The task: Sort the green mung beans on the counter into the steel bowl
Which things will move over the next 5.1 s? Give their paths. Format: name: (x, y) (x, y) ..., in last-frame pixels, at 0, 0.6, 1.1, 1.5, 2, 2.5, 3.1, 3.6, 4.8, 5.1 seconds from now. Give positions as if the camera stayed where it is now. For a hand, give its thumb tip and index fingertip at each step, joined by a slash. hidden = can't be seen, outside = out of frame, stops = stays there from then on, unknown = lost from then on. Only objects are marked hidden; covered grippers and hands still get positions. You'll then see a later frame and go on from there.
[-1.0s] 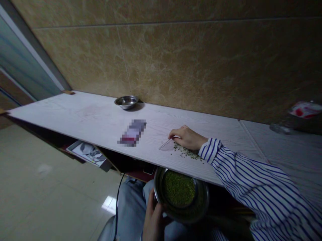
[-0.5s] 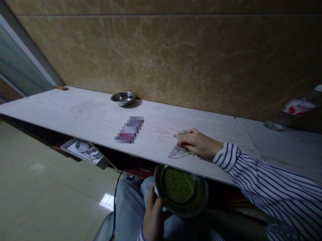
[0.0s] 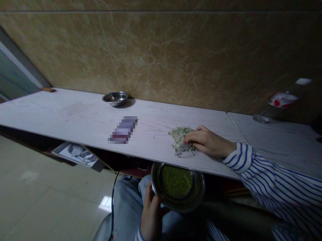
steel bowl of green mung beans: (178, 186) (176, 187) (175, 187) (175, 187) (176, 187) (175, 187) (175, 186) (175, 187) (172, 188) (177, 191)
clear plastic protractor: (185, 149) (185, 151) (186, 152) (187, 154) (184, 161) (186, 158) (187, 154) (184, 156) (182, 148) (191, 146)
left hand: (162, 191)/(156, 176) (160, 193)/(153, 178) (160, 194)/(154, 178) (160, 193)/(153, 178) (160, 193)/(153, 177) (159, 193)/(153, 177) (159, 193)/(152, 178) (159, 193)/(152, 177) (156, 195)/(153, 183) (158, 190)/(156, 179)
right hand: (190, 142)/(185, 145) (193, 152)/(186, 148) (197, 156)/(190, 151) (199, 158)/(191, 153) (195, 163)/(188, 159) (198, 160)/(190, 155) (197, 157)/(191, 152) (194, 158)/(188, 153) (191, 151)/(189, 146) (196, 146)/(197, 142)

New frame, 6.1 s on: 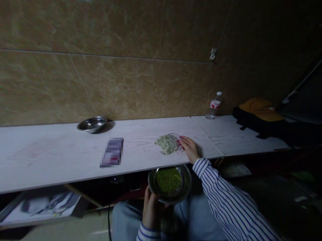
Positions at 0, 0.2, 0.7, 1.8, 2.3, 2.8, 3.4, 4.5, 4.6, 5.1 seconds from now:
steel bowl of green mung beans: (170, 183) (169, 182) (172, 183) (174, 184) (176, 184) (176, 185) (177, 185) (179, 181) stops
clear plastic protractor: (175, 141) (174, 140) (174, 140) (164, 147) (165, 142) (176, 134) (174, 137) (175, 142) (174, 143) (189, 143)
left hand: (159, 189)/(154, 181) (159, 186)/(153, 179) (160, 187)/(153, 180) (159, 186)/(155, 178) (161, 186)/(156, 180) (162, 186)/(156, 179) (163, 187)/(156, 178) (167, 183)/(158, 176) stops
right hand: (179, 140)/(179, 137) (179, 140)/(179, 137) (179, 140)/(178, 138) (168, 145)/(164, 143) (169, 140)/(165, 137) (180, 133)/(178, 129) (176, 133)/(175, 130) (178, 141)/(174, 138) (178, 142)/(174, 138) (193, 141)/(191, 138)

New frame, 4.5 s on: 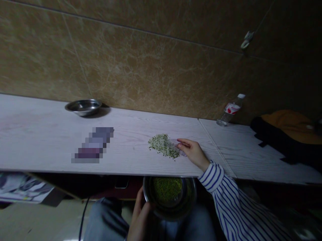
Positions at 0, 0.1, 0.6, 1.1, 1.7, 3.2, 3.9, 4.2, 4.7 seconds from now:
clear plastic protractor: (175, 146) (174, 146) (192, 150) (192, 158) (191, 157) (187, 159) (185, 160) (188, 160) (184, 158)
right hand: (178, 145)/(175, 140) (178, 146)/(175, 141) (197, 149)/(195, 144) (197, 157)/(196, 152) (195, 157)/(193, 152) (191, 158)/(189, 153) (190, 160)/(188, 154) (192, 158)/(190, 152) (190, 157)/(187, 152)

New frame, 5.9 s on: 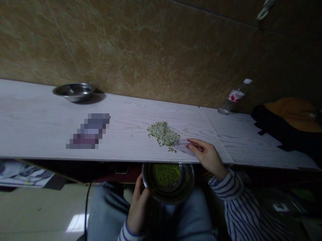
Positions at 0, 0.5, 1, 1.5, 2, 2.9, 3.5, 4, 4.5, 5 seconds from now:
clear plastic protractor: (182, 146) (179, 146) (176, 148) (173, 150) (180, 149) (162, 132) (164, 140) (174, 144) (172, 146) (173, 148)
right hand: (188, 145)/(185, 140) (186, 146)/(182, 141) (184, 146)/(180, 141) (180, 148)/(176, 143) (186, 149)/(182, 144) (171, 131)/(166, 128) (170, 138)/(165, 136) (183, 143)/(178, 139) (181, 145)/(176, 141) (181, 147)/(177, 143)

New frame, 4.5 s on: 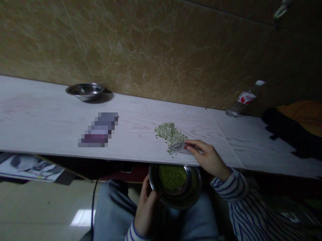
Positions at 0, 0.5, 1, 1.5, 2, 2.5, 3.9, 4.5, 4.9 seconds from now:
steel bowl of green mung beans: (175, 185) (175, 184) (175, 184) (173, 185) (155, 182) (168, 189) (174, 186) (176, 187) (177, 187)
clear plastic protractor: (179, 148) (180, 150) (175, 153) (176, 152) (162, 157) (189, 149) (184, 139) (190, 142) (190, 147)
left hand: (159, 187)/(154, 171) (160, 187)/(154, 171) (159, 186)/(154, 171) (158, 187)/(152, 171) (139, 188)/(132, 171) (147, 191)/(143, 177) (156, 186)/(152, 173) (158, 186)/(153, 173) (159, 188)/(155, 174)
right hand: (188, 147)/(183, 143) (189, 149)/(184, 145) (184, 152)/(179, 148) (184, 151)/(179, 147) (169, 154)/(163, 150) (195, 150)/(192, 145) (192, 139)/(188, 135) (197, 142)/(194, 138) (199, 147)/(195, 142)

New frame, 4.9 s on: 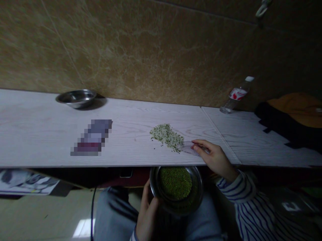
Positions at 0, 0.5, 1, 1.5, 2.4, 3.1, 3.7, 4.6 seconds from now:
steel bowl of green mung beans: (177, 189) (178, 189) (178, 188) (180, 189) (178, 188) (179, 189) (178, 188) (166, 186)
clear plastic protractor: (187, 147) (187, 149) (194, 153) (193, 156) (190, 155) (181, 156) (184, 154) (173, 141)
left hand: (158, 191)/(153, 177) (162, 192)/(156, 177) (160, 189)/(155, 177) (161, 190)/(156, 177) (161, 191)/(155, 176) (162, 191)/(156, 176) (161, 190)/(156, 176) (150, 193)/(143, 175)
right hand: (195, 146)/(191, 142) (195, 148)/(191, 144) (202, 152)/(199, 148) (203, 157)/(200, 152) (198, 154)/(194, 149) (189, 156)/(185, 150) (191, 154)/(187, 148) (179, 141)/(175, 136)

